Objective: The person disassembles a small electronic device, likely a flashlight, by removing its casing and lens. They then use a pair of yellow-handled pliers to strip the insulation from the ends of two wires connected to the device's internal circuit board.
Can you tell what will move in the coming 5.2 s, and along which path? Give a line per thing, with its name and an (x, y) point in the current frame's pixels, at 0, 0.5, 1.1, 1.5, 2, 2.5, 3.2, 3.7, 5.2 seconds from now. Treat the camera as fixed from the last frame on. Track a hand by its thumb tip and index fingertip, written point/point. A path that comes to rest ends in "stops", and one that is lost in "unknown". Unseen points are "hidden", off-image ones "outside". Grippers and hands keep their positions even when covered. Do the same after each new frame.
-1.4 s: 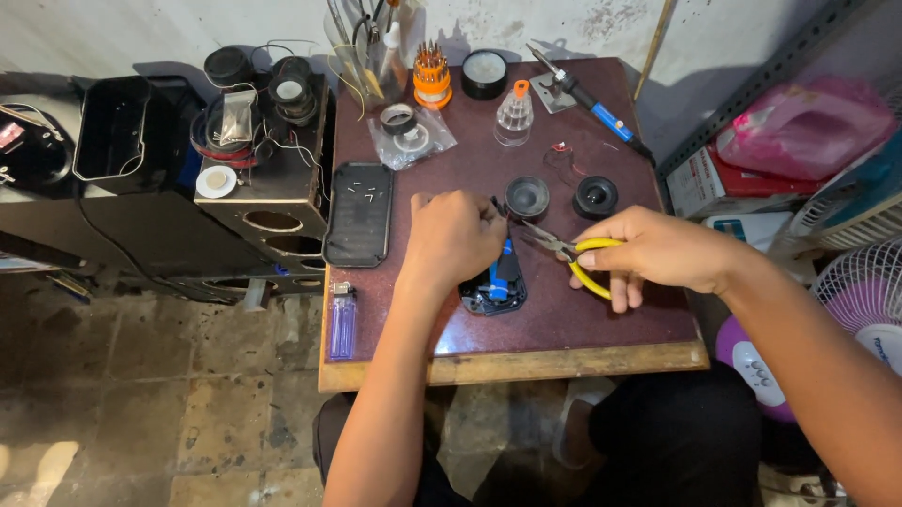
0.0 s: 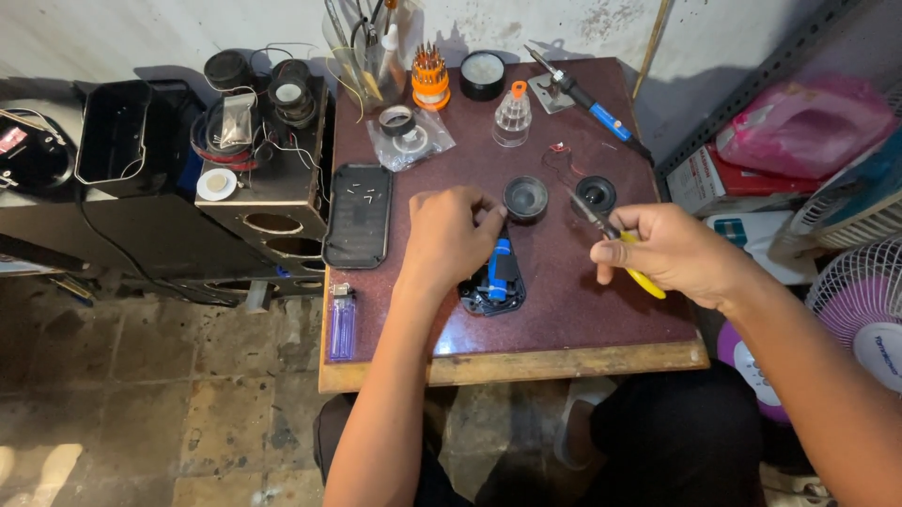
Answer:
yellow-handled pliers: (615, 237) (580, 229) (562, 226) (576, 249) (551, 235) (539, 230) stops
opened black device with blue battery: (495, 277) (509, 290) (494, 281) (495, 278) (497, 280) (496, 276) (498, 277) (494, 274) (491, 274)
left hand: (498, 210)/(491, 229) (557, 211)/(543, 202) (524, 184)/(527, 201) (491, 221)/(485, 244) (493, 220)/(484, 244) (492, 220)/(491, 242) (491, 210)/(493, 220) (521, 179)/(510, 185) (504, 179)/(499, 189)
right hand: (589, 250)/(603, 259) (544, 253)/(588, 229) (562, 238)/(553, 260) (579, 265)/(596, 290) (559, 251)/(554, 258) (546, 244)/(541, 255) (543, 241)/(544, 257) (547, 241)/(551, 258) (552, 240)/(551, 254)

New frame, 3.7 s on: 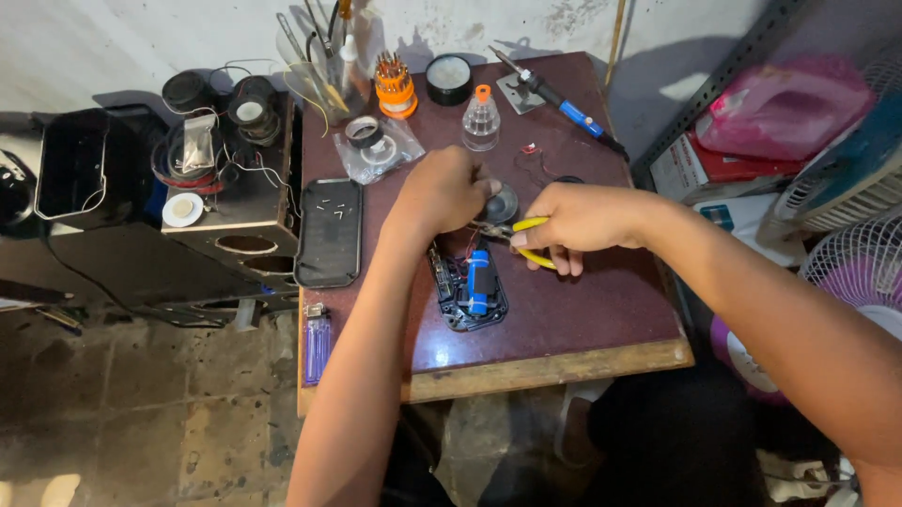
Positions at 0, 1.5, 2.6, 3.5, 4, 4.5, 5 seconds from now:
opened black device with blue battery: (469, 284) (466, 285) (471, 276) (480, 282) stops
round grey speaker driver: (498, 204) (478, 211) stops
left hand: (490, 186)/(481, 192) (473, 187)/(469, 198) (461, 158)/(459, 184) (468, 230)/(474, 228) (473, 243)/(481, 234) stops
right hand: (519, 248)/(526, 265) (525, 248)/(526, 261) (517, 241)/(513, 253) (514, 239)/(506, 249) (512, 238)/(506, 247) (512, 237)/(517, 256) (509, 238)/(520, 260)

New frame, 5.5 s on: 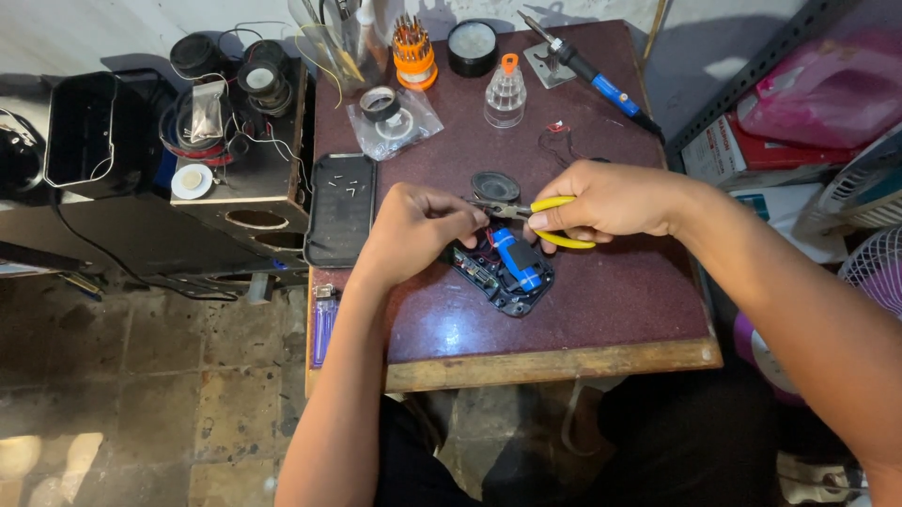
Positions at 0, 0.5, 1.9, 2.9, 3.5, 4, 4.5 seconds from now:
right hand: (533, 229)/(536, 247) (541, 236)/(552, 260) (539, 236)/(525, 241) (526, 239)/(524, 249) stops

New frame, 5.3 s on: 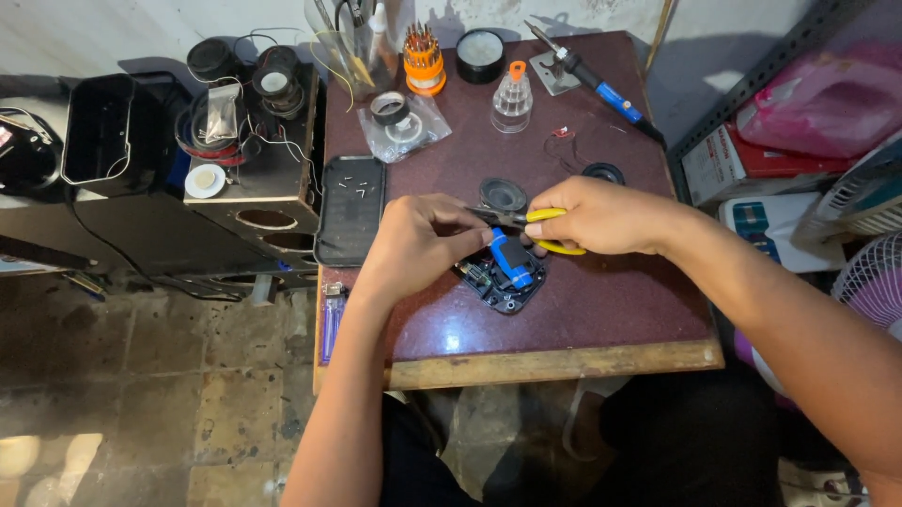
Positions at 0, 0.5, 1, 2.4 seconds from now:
yellow-handled pliers: (524, 223) (521, 222) (526, 222) (580, 226)
left hand: (488, 239)/(494, 226) (486, 240)/(492, 226) (487, 239)/(492, 225) (489, 212)/(481, 234)
right hand: (535, 234)/(536, 252) (535, 235)/(543, 250) (540, 235)/(545, 251) (584, 234)/(604, 264)

